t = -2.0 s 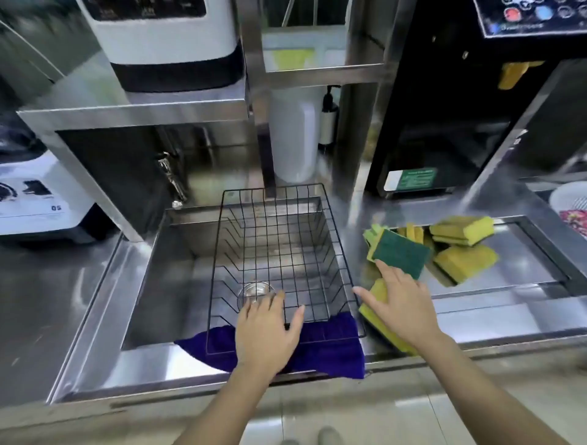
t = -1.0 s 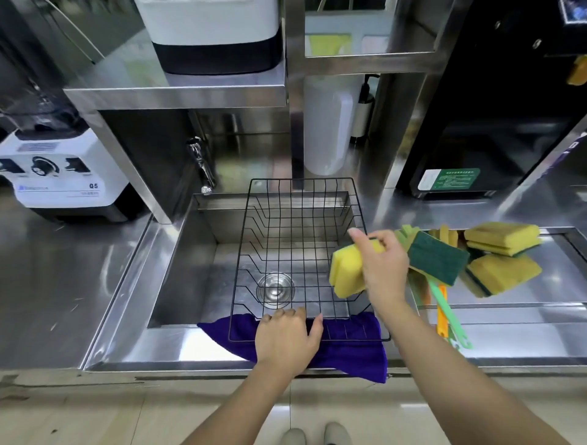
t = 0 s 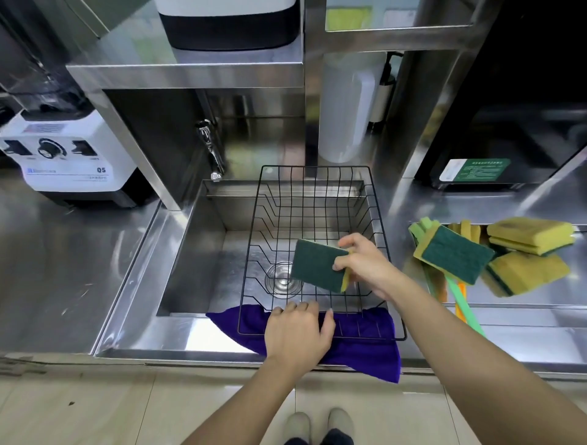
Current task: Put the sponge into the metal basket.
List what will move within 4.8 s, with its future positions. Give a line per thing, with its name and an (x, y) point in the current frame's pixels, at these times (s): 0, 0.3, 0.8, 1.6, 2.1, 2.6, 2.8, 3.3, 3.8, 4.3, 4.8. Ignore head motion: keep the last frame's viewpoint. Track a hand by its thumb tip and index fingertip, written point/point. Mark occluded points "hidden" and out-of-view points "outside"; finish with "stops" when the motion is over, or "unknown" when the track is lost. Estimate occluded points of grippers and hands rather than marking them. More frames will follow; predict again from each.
yellow and green sponge: (321, 266) (302, 286) (293, 289) stops
yellow and green sponge: (453, 253) (453, 253) (453, 253) (444, 249) (398, 213) (313, 239) (298, 245) (291, 260) stops
left hand: (326, 311)/(310, 328) (326, 309)/(312, 322) (327, 311)/(311, 313) (343, 312)/(324, 316) (330, 313)/(308, 321) (321, 307)/(297, 316) (320, 308)/(297, 317) (319, 307)/(297, 317) (320, 308)/(299, 318) (391, 330)/(359, 329) (420, 328)/(387, 308)
right hand: (333, 266)/(334, 247) (324, 287)/(310, 271) (307, 287)/(301, 271) (423, 259)/(453, 235) (392, 218)/(416, 204) (321, 234)/(322, 225) (305, 237)/(308, 229) (296, 252)/(298, 252) (296, 250)/(297, 240) (360, 223)/(357, 213) (495, 253)/(528, 242)

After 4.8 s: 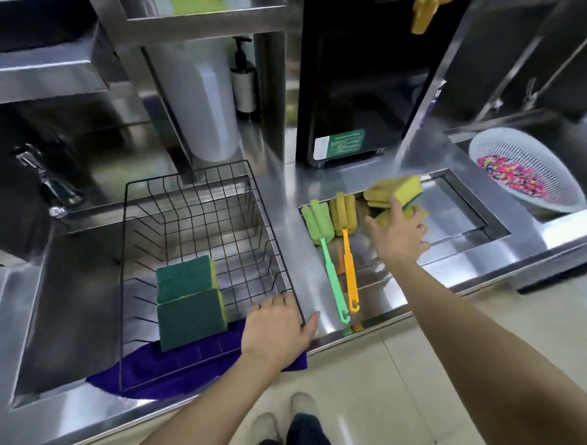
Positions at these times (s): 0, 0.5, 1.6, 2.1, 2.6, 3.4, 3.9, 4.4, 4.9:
yellow and green sponge: (393, 191) (376, 205) (234, 192) (212, 203) (186, 245) stops
yellow and green sponge: (404, 218) (404, 218) (404, 218) (404, 218) (404, 218) (404, 218) (404, 218) (376, 253) (366, 222)
left hand: (318, 309)/(290, 298) (315, 309)/(288, 303) (249, 321)/(223, 324) (236, 316)/(213, 322) (236, 317)/(214, 323) (262, 323)/(236, 330) (310, 322)/(284, 305) (315, 325)/(287, 305) (313, 325)/(288, 302)
right hand: (369, 217)/(391, 200) (379, 231)/(402, 230) (220, 215)/(238, 201) (215, 226)/(216, 199) (186, 247)/(185, 240) (202, 241)/(204, 239) (346, 205)/(356, 196) (359, 240)/(394, 235) (350, 216)/(376, 207)

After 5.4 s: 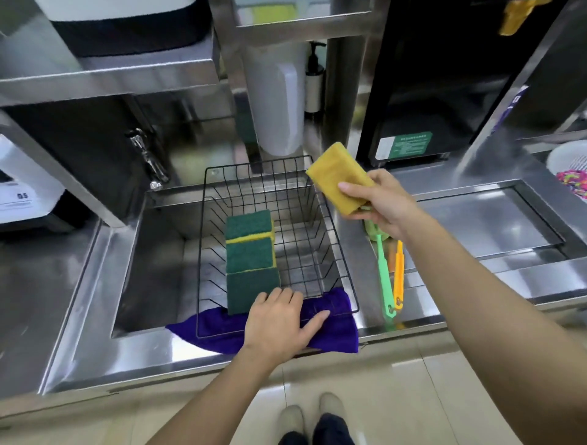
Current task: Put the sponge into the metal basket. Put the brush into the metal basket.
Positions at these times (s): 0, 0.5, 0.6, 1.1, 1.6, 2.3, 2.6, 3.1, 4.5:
yellow and green sponge: (340, 178) (272, 188) (263, 194) (269, 193) (246, 195) (247, 202) stops
green sponge brush: (381, 257) (381, 257) (381, 257) (381, 257) (381, 257) (381, 257) (381, 257) (380, 249) (280, 228)
left hand: (324, 308)/(294, 312) (302, 307)/(275, 312) (303, 307)/(275, 311) (303, 306)/(276, 312) (304, 308)/(277, 313) (302, 307)/(275, 316) (315, 309)/(288, 314) (360, 306)/(331, 292) (320, 311)/(294, 312)
right hand: (340, 186)/(355, 181) (270, 216)/(279, 194) (266, 213)/(272, 195) (275, 192)/(281, 190) (251, 193)/(260, 189) (260, 209)/(271, 206) (298, 191)/(299, 194) (379, 236)/(392, 242) (281, 235)/(285, 239)

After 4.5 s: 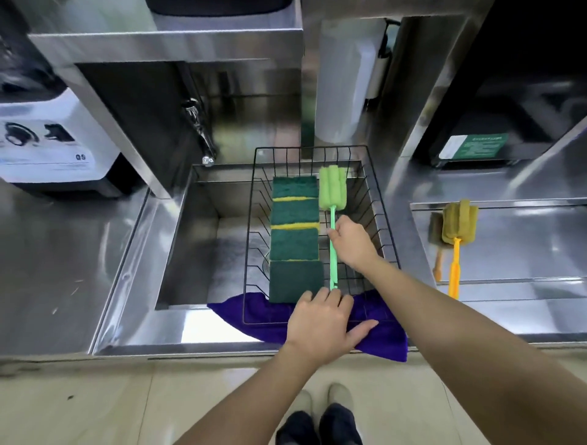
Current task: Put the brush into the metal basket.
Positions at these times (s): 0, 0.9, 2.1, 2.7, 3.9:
green sponge brush: (333, 220) (330, 233) stops
yellow sponge brush with orange handle: (457, 247) (457, 247) (466, 201) (358, 199) (361, 226)
left hand: (371, 314)/(339, 309) (371, 314)/(337, 312) (424, 315)/(384, 297) (421, 316)/(382, 293) (329, 242)/(332, 234)
right hand: (330, 228)/(334, 232) (346, 218)/(346, 225) (442, 209)/(454, 216) (350, 210)/(354, 212) (355, 236)/(358, 228)

